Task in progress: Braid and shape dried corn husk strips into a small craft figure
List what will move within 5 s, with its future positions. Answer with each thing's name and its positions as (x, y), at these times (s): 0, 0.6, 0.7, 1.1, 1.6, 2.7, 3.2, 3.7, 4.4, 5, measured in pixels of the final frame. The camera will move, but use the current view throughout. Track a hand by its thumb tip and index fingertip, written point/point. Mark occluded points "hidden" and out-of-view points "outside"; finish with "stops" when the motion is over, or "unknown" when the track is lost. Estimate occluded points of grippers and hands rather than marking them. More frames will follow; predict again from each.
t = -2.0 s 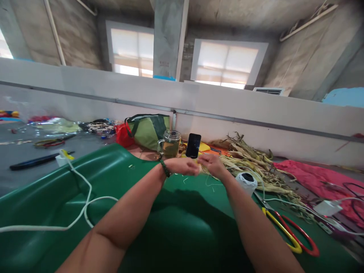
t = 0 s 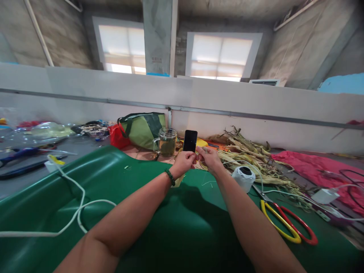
pale dried corn husk strip: (182, 176) (187, 169) (187, 168) (185, 170) (181, 176) (193, 178) (194, 185) (196, 184) (200, 181) (182, 177)
left hand: (199, 156)/(197, 162) (192, 151)/(194, 150) (191, 151)/(194, 149) (192, 152)/(195, 152) (200, 156)/(197, 156) (193, 155)/(192, 160) (196, 166)/(192, 170) (198, 163)/(196, 165) (196, 163)/(195, 162) (190, 160)/(194, 161)
right hand: (195, 146)/(200, 154) (199, 151)/(203, 157) (200, 150)/(203, 159) (192, 154)/(193, 158) (196, 149)/(197, 155) (192, 161)/(198, 166) (193, 156)/(190, 164) (194, 160)/(195, 163) (197, 167)/(199, 170) (194, 160)/(192, 159)

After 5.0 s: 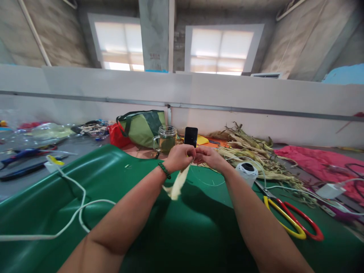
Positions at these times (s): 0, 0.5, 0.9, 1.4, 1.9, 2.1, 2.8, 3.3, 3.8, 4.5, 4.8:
pale dried corn husk strip: (183, 175) (187, 176) (188, 176) (190, 159) (186, 165) (187, 166) (195, 175) (187, 172) (184, 175) stops
left hand: (190, 157)/(195, 159) (189, 151)/(193, 154) (189, 150)/(193, 153) (187, 145)/(189, 148) (193, 142)/(189, 145) (193, 147)/(193, 149) (198, 155)/(195, 161) (191, 155)/(194, 156) (188, 154)/(191, 154) (190, 156)/(195, 156) (192, 156)/(197, 159)
right hand: (194, 157)/(193, 156) (196, 151)/(197, 150) (195, 148)/(197, 148) (204, 146)/(204, 150) (202, 143)/(203, 149) (201, 140)/(204, 147) (198, 143)/(202, 148) (196, 151)/(200, 155) (203, 151)/(202, 154) (221, 144)/(220, 151) (211, 150)/(207, 145)

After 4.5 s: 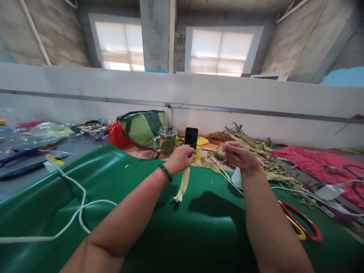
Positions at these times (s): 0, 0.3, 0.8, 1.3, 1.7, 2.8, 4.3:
pale dried corn husk strip: (186, 176) (186, 177) (183, 178) (179, 179) (184, 172) (192, 177) (193, 178)
left hand: (191, 156)/(196, 157) (193, 157)/(197, 159) (193, 157)/(196, 158) (197, 159)/(196, 163) (194, 148)/(192, 151) (194, 152)/(190, 148) (193, 152)/(193, 156)
right hand: (222, 145)/(221, 151) (212, 151)/(207, 145) (195, 160)/(197, 163) (197, 159)/(201, 163) (197, 156)/(200, 159) (193, 151)/(197, 157) (194, 152)/(196, 156)

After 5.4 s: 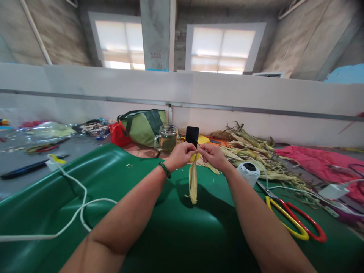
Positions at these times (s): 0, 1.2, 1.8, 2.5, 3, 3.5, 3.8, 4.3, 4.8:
pale dried corn husk strip: (193, 177) (198, 176) (199, 175) stops

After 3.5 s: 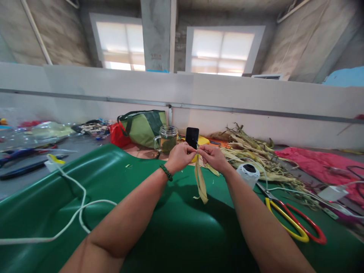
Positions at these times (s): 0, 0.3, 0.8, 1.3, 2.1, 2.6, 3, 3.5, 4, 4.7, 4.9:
pale dried corn husk strip: (198, 175) (198, 175) (199, 174) (198, 174) (197, 180) (194, 176) (193, 176) (185, 155) (186, 163) (193, 149) (195, 150)
left hand: (194, 153)/(197, 154) (193, 153)/(195, 155) (192, 153)/(194, 155) (191, 155)/(194, 152) (200, 155)/(196, 156) (193, 148)/(193, 152) (193, 146)/(192, 148) (187, 145)/(186, 147) (194, 140)/(191, 143) (192, 150)/(193, 150) (194, 154)/(196, 151)
right hand: (196, 151)/(198, 155) (196, 151)/(198, 156) (196, 151)/(198, 156) (196, 151)/(198, 156) (195, 151)/(198, 156) (195, 152)/(199, 157) (196, 152)/(198, 157) (205, 155)/(206, 158) (196, 155)/(199, 157) (209, 144)/(210, 146) (198, 151)/(196, 150)

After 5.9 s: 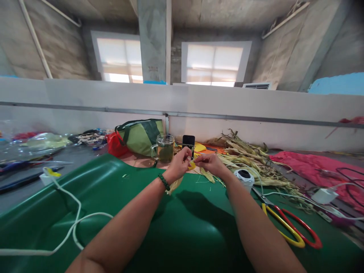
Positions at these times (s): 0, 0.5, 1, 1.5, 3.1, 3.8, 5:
pale dried corn husk strip: (179, 180) (192, 160) (196, 181) (185, 196) (212, 211) (218, 231) (200, 191)
scissors with yellow and red handles: (278, 215) (278, 215) (278, 215) (278, 215) hidden (246, 220) (332, 262)
left hand: (190, 160)/(191, 157) (190, 163)/(198, 161) (190, 162)/(194, 162) (190, 173)/(191, 177) (202, 179)/(197, 180) (205, 190)/(202, 190) (187, 166)/(187, 170)
right hand: (195, 164)/(195, 161) (195, 162)/(198, 165) (198, 158)/(199, 159) (231, 170)/(230, 172) unknown

